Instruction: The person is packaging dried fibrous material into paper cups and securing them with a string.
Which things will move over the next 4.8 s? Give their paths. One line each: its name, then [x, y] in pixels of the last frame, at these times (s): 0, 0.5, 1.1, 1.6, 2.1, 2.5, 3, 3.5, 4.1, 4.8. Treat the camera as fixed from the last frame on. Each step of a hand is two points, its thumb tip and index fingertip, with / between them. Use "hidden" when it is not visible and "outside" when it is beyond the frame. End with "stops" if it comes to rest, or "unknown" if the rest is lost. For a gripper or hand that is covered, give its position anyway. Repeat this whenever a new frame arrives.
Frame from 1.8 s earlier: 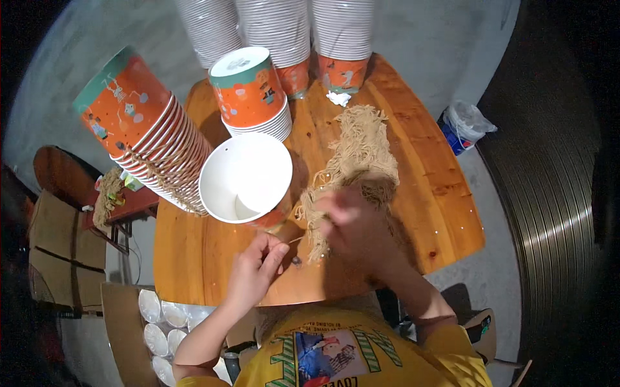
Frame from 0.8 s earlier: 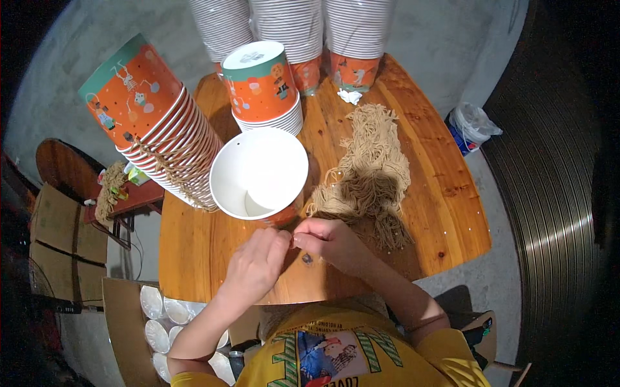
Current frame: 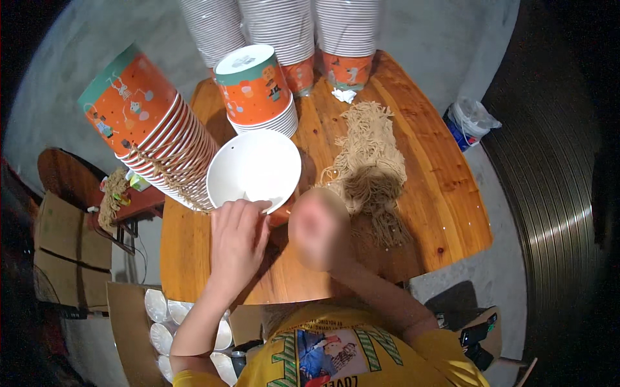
piece of tan twine: [294, 215] [289, 210] [290, 210] [289, 208] [291, 204] [293, 202] [292, 202] [297, 208] [297, 198] [299, 204]
left hand: [263, 221]/[265, 207] [273, 221]/[275, 206] [275, 219]/[277, 204] [276, 204]/[281, 202] [285, 201]/[285, 204] [287, 197]/[284, 200] [285, 199]/[282, 203] [274, 183]/[268, 185] [274, 188]/[278, 182] [279, 204]/[287, 199]
right hand: [293, 222]/[299, 219] [292, 215]/[297, 212] [295, 208]/[296, 209] [294, 206]/[294, 209] [293, 207]/[299, 208] [294, 206]/[299, 211] [291, 206]/[297, 209] [309, 199]/[311, 195] [303, 184]/[298, 174] [303, 195]/[301, 176]

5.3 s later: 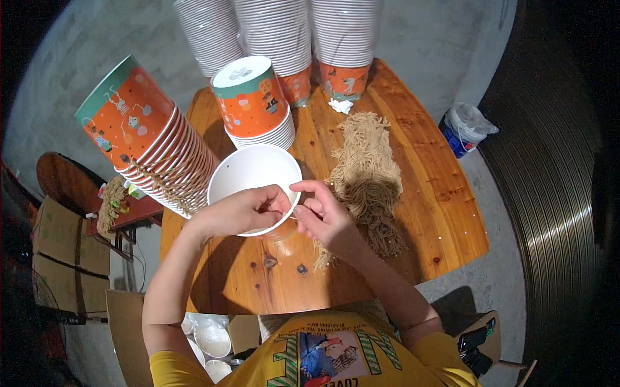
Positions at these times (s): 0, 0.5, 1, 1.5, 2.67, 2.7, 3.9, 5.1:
orange paper bucket with white interior: [255, 191] [256, 189] [258, 194] [256, 193] [259, 222] [259, 223] [258, 213] [261, 212]
piece of tan twine: [294, 219] [291, 212] [270, 186] [277, 192] [283, 232] [282, 232] [306, 214] [310, 215]
left hand: [281, 219]/[286, 215] [262, 201]/[261, 198] [243, 168]/[243, 163] [279, 189]/[277, 194] [294, 240]/[302, 240] [293, 241]/[302, 241] [301, 218]/[305, 212] [306, 217]/[310, 201]
right hand: [298, 210]/[293, 191] [299, 209]/[290, 197] [288, 205]/[291, 206] [282, 205]/[282, 208] [252, 190]/[248, 195] [252, 188]/[248, 193] [301, 236]/[309, 231] [312, 222]/[320, 218]

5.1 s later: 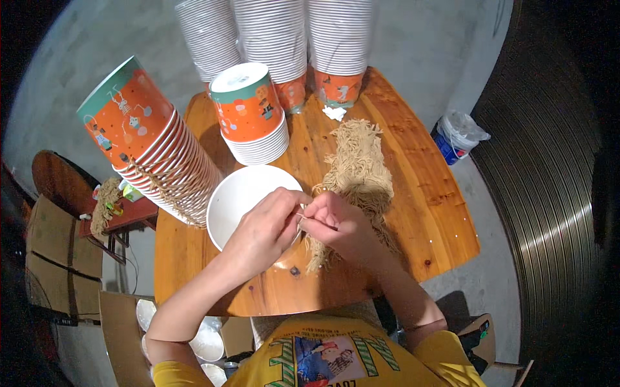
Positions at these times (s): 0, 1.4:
left hand: [299, 219]/[303, 203] [286, 228]/[283, 221]

